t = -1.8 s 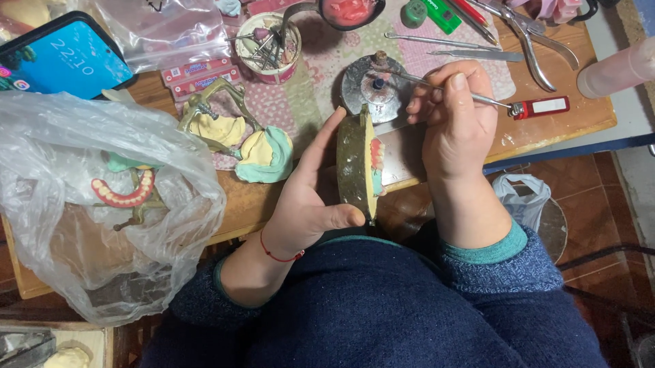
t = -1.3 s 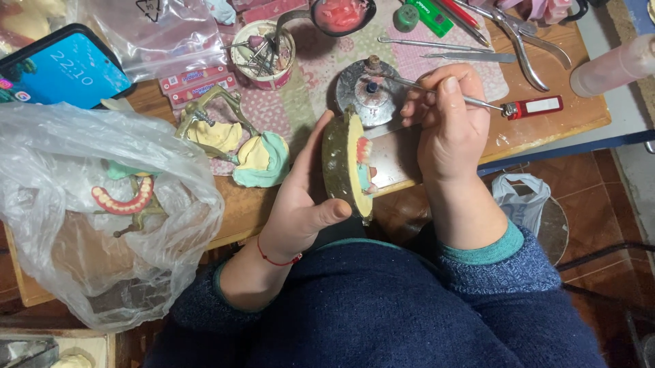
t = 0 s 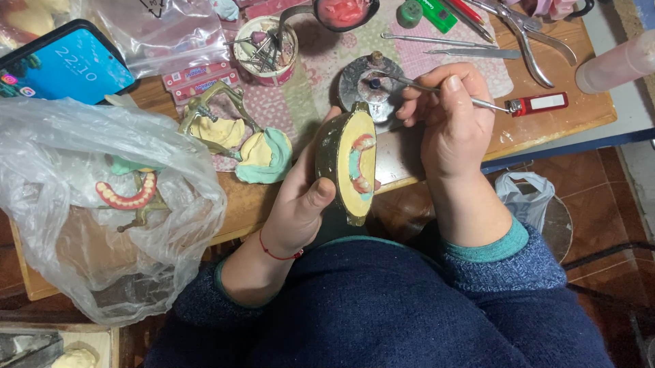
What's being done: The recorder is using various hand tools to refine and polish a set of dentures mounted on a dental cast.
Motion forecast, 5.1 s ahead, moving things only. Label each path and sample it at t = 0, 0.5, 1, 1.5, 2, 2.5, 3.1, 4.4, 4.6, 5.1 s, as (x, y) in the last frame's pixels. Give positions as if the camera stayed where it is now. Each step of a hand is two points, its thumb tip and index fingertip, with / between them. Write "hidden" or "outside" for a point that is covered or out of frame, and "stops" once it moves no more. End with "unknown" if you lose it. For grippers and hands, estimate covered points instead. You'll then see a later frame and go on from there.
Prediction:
left hand: (327, 186)/(336, 117) (332, 194)/(328, 111) (329, 176)/(323, 106) (328, 189)/(325, 105) (334, 177)/(323, 108) (337, 178)/(326, 108) (339, 181)/(327, 108) stops
right hand: (454, 78)/(435, 81) (450, 79)/(437, 83) (446, 82)/(437, 84) (423, 91)/(421, 79) (458, 81)/(434, 77) stops

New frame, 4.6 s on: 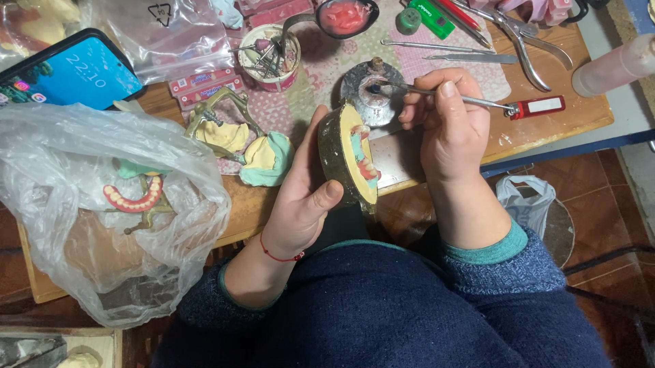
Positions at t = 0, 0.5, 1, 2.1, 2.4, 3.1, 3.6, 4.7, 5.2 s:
metal flask with yellow cast and denture: (349, 156) (349, 156) (345, 153) (344, 152) (343, 152) (352, 166) (359, 178) stops
double-ended metal wax spatula: (445, 95) (444, 95) (460, 122) (445, 200) (447, 198) (469, 157) (458, 148) (466, 156) (457, 149)
left hand: (338, 185)/(325, 114) (340, 185)/(325, 113) (341, 194)/(316, 109) (347, 195)/(312, 110) (347, 193)/(313, 110) (343, 195)/(335, 119) (342, 194)/(355, 131) (336, 193)/(351, 128) (338, 195)/(351, 125)
right hand: (449, 85)/(429, 83) (448, 84)/(428, 83) (447, 115)/(432, 101) (427, 191)/(416, 182) (426, 188)/(414, 181) (446, 155)/(433, 166) (445, 156)/(432, 167) (458, 156)/(443, 160) (447, 148)/(432, 162)

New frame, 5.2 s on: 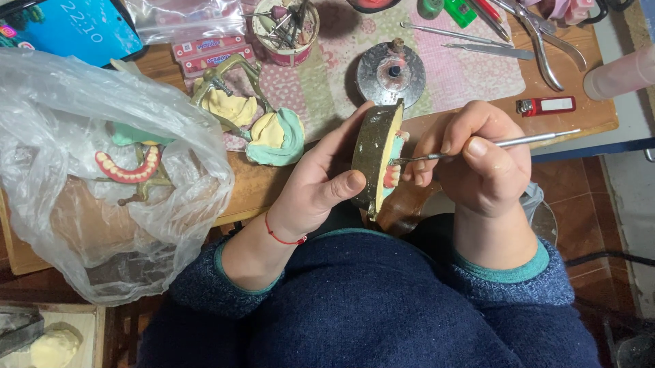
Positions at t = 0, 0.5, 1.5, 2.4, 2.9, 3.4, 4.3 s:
metal flask with yellow cast and denture: (377, 158) (370, 148) (361, 158) (365, 162) (364, 160) (360, 160) (368, 162)
double-ended metal wax spatula: (486, 145) (466, 212) (440, 168) (413, 181) (414, 186) (440, 182) (466, 96)
left hand: (357, 178)/(374, 105) (355, 175)/(363, 95) (306, 139)/(369, 145) (308, 140)/(371, 146) (307, 139)/(368, 143) (298, 141)/(365, 142) (307, 140)/(377, 150)
right hand: (477, 143)/(456, 156) (438, 203)/(433, 189) (453, 178)/(427, 160) (415, 203)/(398, 169) (411, 204)/(394, 170) (423, 225)/(420, 187) (472, 90)/(463, 88)

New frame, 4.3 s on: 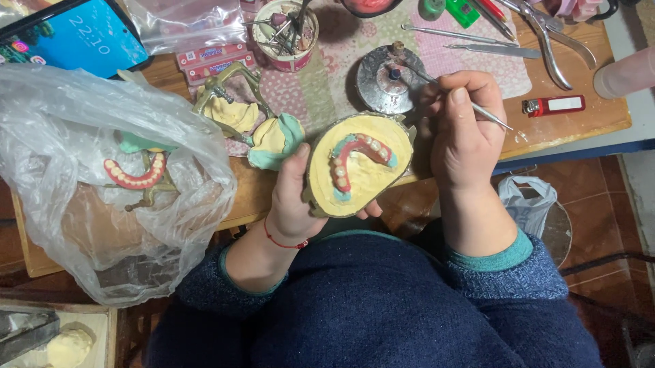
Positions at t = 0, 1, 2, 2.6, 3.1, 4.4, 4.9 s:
double-ended metal wax spatula: (453, 96) (450, 103) (432, 181) (427, 173) (418, 177) (409, 179) (418, 181)
left hand: (298, 144)/(368, 152) (314, 149)/(363, 128) (318, 157)/(366, 147) (316, 154)/(370, 151) (317, 149)/(372, 147) (313, 151)/(351, 122) (314, 149)/(352, 124)
right hand: (458, 90)/(450, 89) (454, 98)/(442, 96) (434, 190)/(421, 176) (423, 179)/(409, 166) (420, 189)/(406, 169) (401, 192)/(398, 170) (405, 193)/(404, 172)

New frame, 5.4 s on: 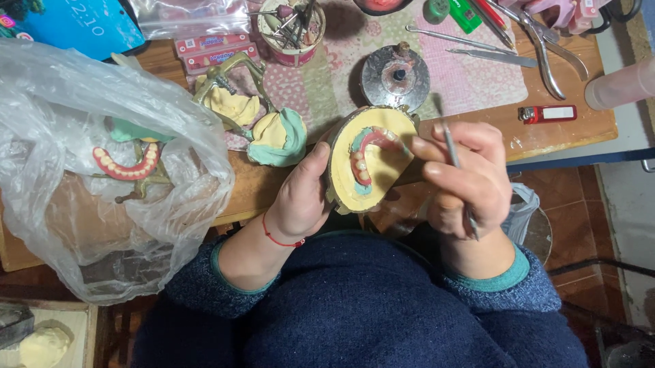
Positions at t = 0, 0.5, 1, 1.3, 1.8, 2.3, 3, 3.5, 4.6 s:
metal flask with yellow cast and denture: (370, 158) (372, 159) (371, 162) (371, 151) stops
double-ended metal wax spatula: (457, 169) (442, 163) (476, 114) (474, 94) (468, 100) (471, 99) (469, 101) (466, 103) (451, 196)
left hand: (323, 143)/(363, 124) (324, 144)/(363, 125) (321, 143)/(376, 122) (341, 160)/(365, 106) (356, 173)/(361, 98) (358, 182)/(358, 95) (355, 178)/(355, 96) (355, 178)/(353, 96) (362, 184)/(356, 106)
right hand: (438, 205)/(429, 165) (391, 182)/(414, 175) (443, 107)/(461, 107) (462, 83)/(459, 62) (451, 90)/(453, 81) (461, 91)/(453, 80) (469, 94)/(453, 84) (467, 95)/(449, 86) (435, 195)/(425, 181)

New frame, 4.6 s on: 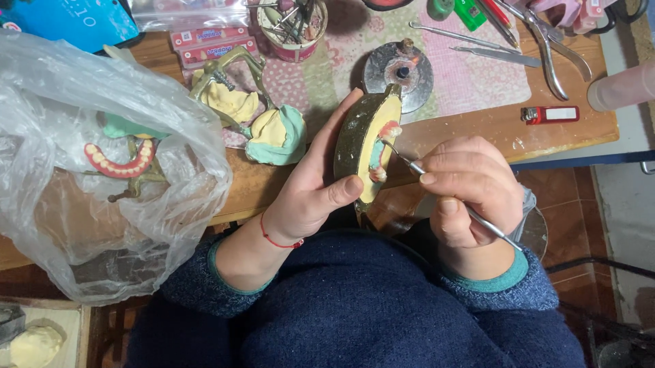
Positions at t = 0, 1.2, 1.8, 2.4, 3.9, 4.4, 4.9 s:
metal flask with yellow cast and denture: (367, 146) (367, 154) (376, 174) (376, 184) (377, 188) (373, 188) (375, 171)
double-ended metal wax spatula: (452, 196) (465, 198) (515, 147) (506, 178) (509, 196) (496, 226) (470, 245)
left hand: (360, 183)/(355, 102) (346, 171)/(360, 101) (333, 166)/(376, 137) (340, 173)/(383, 158) (336, 173)/(382, 161) (342, 176)/(381, 160) (341, 172)/(375, 126)
right hand: (436, 195)/(426, 181) (450, 197)/(437, 181) (527, 155)/(486, 150) (505, 184)/(476, 179) (512, 205)/(482, 195) (480, 230)/(458, 210) (440, 267)/(433, 211)

